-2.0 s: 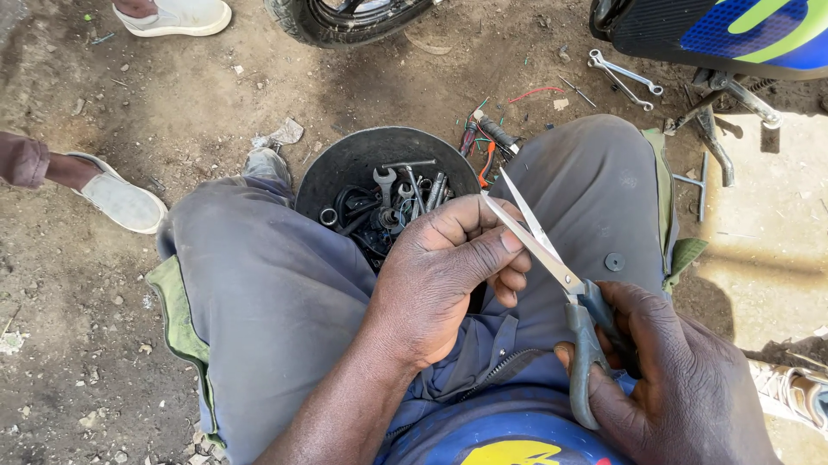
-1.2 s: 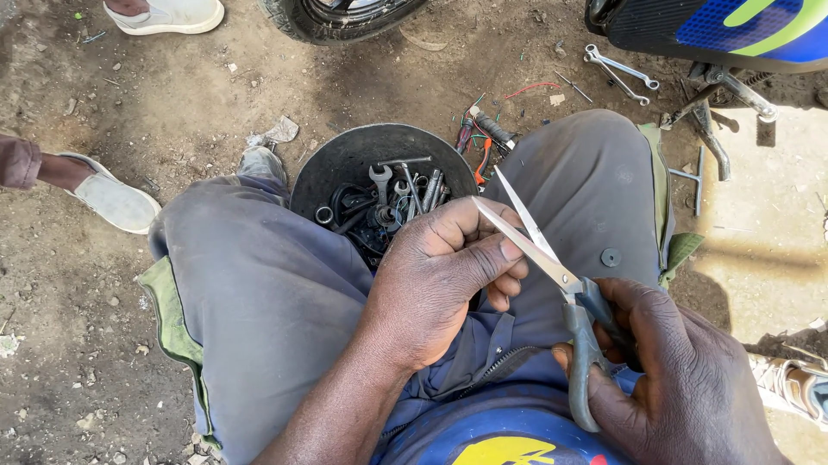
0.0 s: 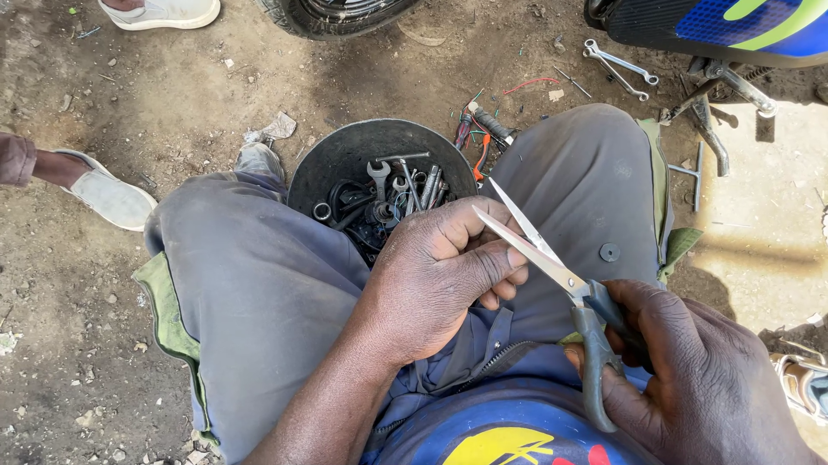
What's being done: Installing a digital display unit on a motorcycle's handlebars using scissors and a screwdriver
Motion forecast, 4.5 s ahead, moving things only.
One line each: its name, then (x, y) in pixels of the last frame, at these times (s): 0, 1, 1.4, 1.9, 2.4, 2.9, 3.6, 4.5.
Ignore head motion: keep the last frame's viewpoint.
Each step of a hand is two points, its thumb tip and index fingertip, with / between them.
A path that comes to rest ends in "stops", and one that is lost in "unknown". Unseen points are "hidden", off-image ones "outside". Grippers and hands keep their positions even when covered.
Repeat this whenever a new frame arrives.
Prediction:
grey-handled scissors: (578, 289) (585, 296) (587, 300) (678, 263) (581, 290) (566, 286) (553, 266) (565, 280)
small black rubber washer: hidden hidden hidden (522, 228) (501, 208) (497, 209) hidden hidden
left hand: (519, 250)/(526, 250) (525, 261)/(533, 265) (527, 273)/(535, 269) (523, 240)/(521, 236) (495, 213)/(499, 202) (491, 214)/(502, 204) (501, 207)/(513, 213) (510, 223)/(511, 231)
right hand: (573, 365)/(609, 291) (582, 367)/(614, 295) (586, 367)/(614, 297) (642, 334)/(672, 279) (572, 366)/(580, 307) (559, 360)/(589, 295) (542, 341)/(578, 273) (559, 351)/(591, 289)

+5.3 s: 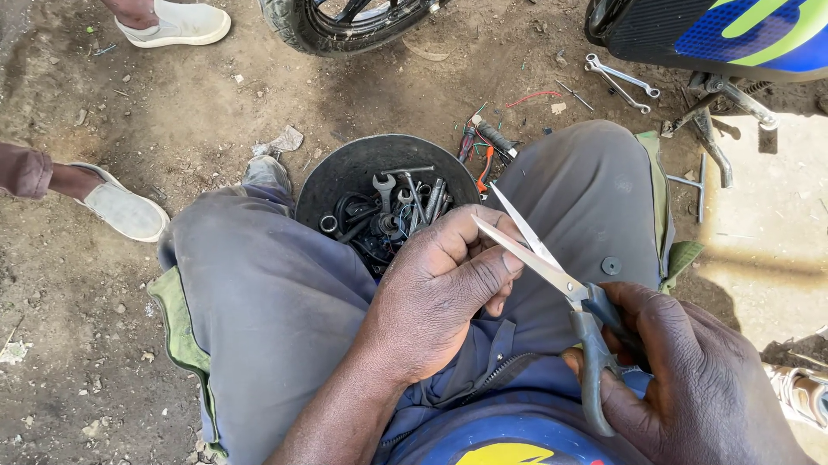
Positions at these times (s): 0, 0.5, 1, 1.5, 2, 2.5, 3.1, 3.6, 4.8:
grey-handled scissors: (577, 293) (620, 272) (574, 288) (570, 292) (584, 290) (581, 295) (587, 291) (586, 299) (579, 298)
left hand: (516, 259)/(519, 247) (512, 248)/(515, 244) (513, 250)/(520, 244) (511, 249)/(515, 252) (519, 257)/(526, 248) (518, 265)/(525, 254) (520, 264)/(525, 259) (525, 267)/(528, 263) (509, 248)/(509, 255)
right hand: (580, 368)/(608, 292) (602, 347)/(632, 285) (570, 366)/(606, 288) (566, 366)/(600, 297) (584, 370)/(607, 291) (587, 368)/(609, 297) (605, 367)/(618, 289) (599, 372)/(619, 297) (589, 365)/(610, 303)

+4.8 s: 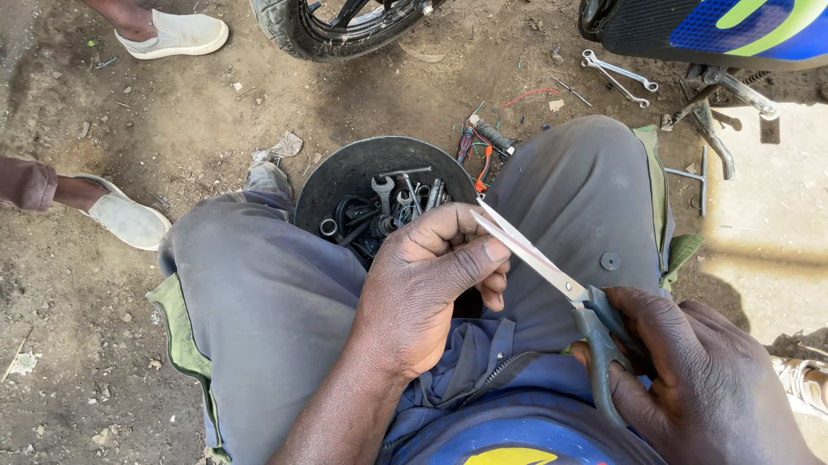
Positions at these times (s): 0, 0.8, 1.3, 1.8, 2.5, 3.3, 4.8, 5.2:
grey-handled scissors: (577, 294) (562, 301) (570, 293) (567, 289) (603, 264) (541, 282) (562, 203) (556, 218)
small black rubber washer: hidden (485, 225) (498, 232) (498, 227) (498, 222) hidden (532, 242) (220, 173)
left hand: (501, 246)/(502, 252) (484, 230)/(484, 227) (495, 242)/(500, 236) (500, 246)/(507, 246) (496, 228)/(499, 229) (479, 210)/(486, 216) (527, 247)/(536, 245) (237, 186)/(247, 178)
right hand: (589, 361)/(609, 298) (565, 377)/(586, 312) (573, 373)/(597, 302) (570, 364)/(593, 297) (588, 339)/(603, 280) (538, 340)/(571, 278) (545, 248)/(560, 208) (563, 267)/(568, 206)

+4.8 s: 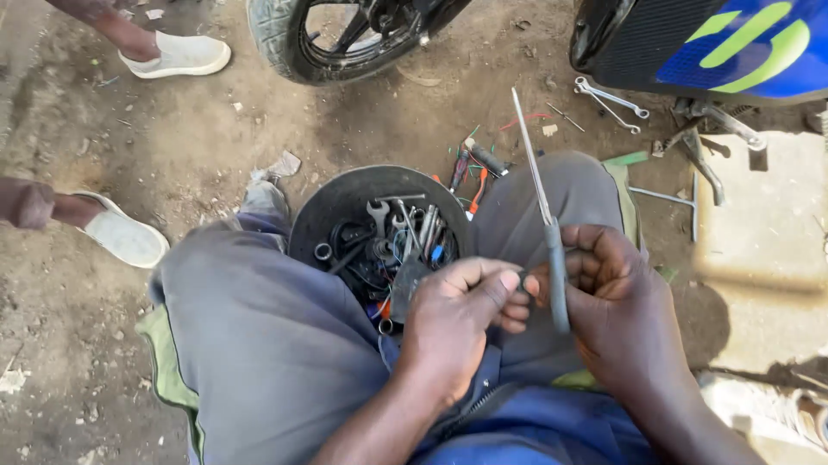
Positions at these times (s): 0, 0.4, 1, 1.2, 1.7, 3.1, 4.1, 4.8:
grey-handled scissors: (551, 230) (545, 243) (500, 155) (467, 145) hidden (405, 282) (405, 282) hidden
small black rubber washer: (519, 274) (204, 214) (286, 263) (304, 260) (316, 251) hidden hidden hidden
screwdriver with red and black handle: hidden hidden hidden hidden hidden hidden (420, 146) outside
left hand: (513, 279)/(523, 277) (221, 227)/(232, 218) (285, 267)/(281, 266) (304, 262)/(304, 258) (311, 253)/(316, 260) (246, 218)/(269, 226) unknown
right hand: (530, 282)/(546, 242) (549, 299)/(555, 237) (505, 167)/(520, 158) (463, 175)/(479, 171) (432, 263)/(434, 270) (464, 162)/(462, 166) (408, 177)/(412, 165) outside

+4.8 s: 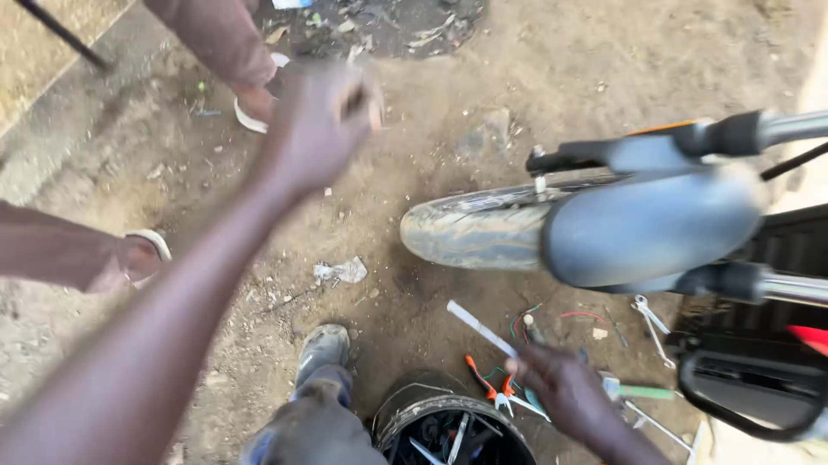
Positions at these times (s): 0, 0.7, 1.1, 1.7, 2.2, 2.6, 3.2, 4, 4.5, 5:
small black rubber washer: hidden (392, 189) (563, 100) hidden hidden hidden hidden hidden hidden hidden
screwdriver with red and black handle: (512, 354) (561, 385) outside outside outside outside outside outside outside outside
left hand: (373, 113)/(387, 119) (393, 189)/(406, 197) (560, 86)/(562, 97) outside/(790, 32) outside/(800, 50) outside/(798, 48) outside/(806, 45) outside/(803, 46) outside/(802, 47) outside/(795, 50)
right hand: (509, 366)/(510, 361) (566, 403)/(569, 412) outside outside outside outside outside outside outside outside

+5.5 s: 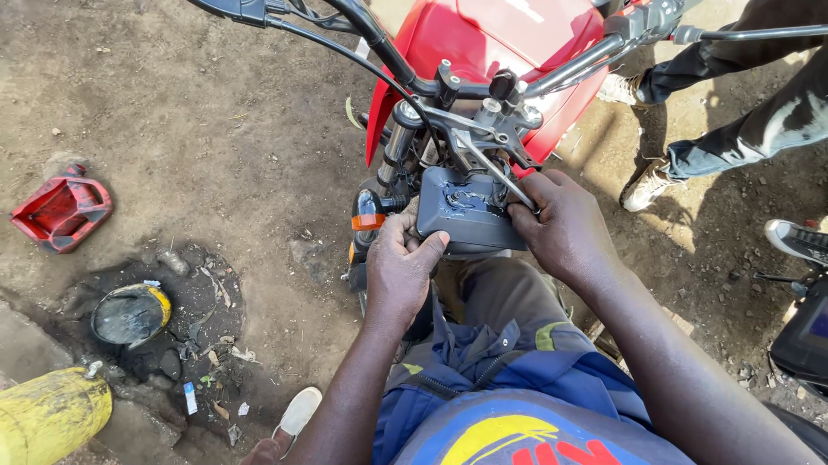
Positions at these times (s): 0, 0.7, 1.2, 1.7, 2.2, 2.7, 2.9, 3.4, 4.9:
screwdriver with red and black handle: (523, 198) (516, 217) (527, 228) (505, 185) (451, 219) (452, 214) (463, 222) (462, 220) (454, 218)
black digital display unit: (471, 211) (468, 209) (473, 207) (462, 213) (441, 211) stops
left hand: (441, 236)/(425, 226) (445, 231)/(434, 230) (445, 234)/(434, 231) (438, 238)/(429, 233) (442, 239)/(435, 233) (444, 244)/(437, 241) stops
right hand: (513, 211)/(515, 201) (528, 222)/(533, 206) (538, 218)/(524, 210) (487, 204)/(492, 195) (455, 214)/(470, 204) stops

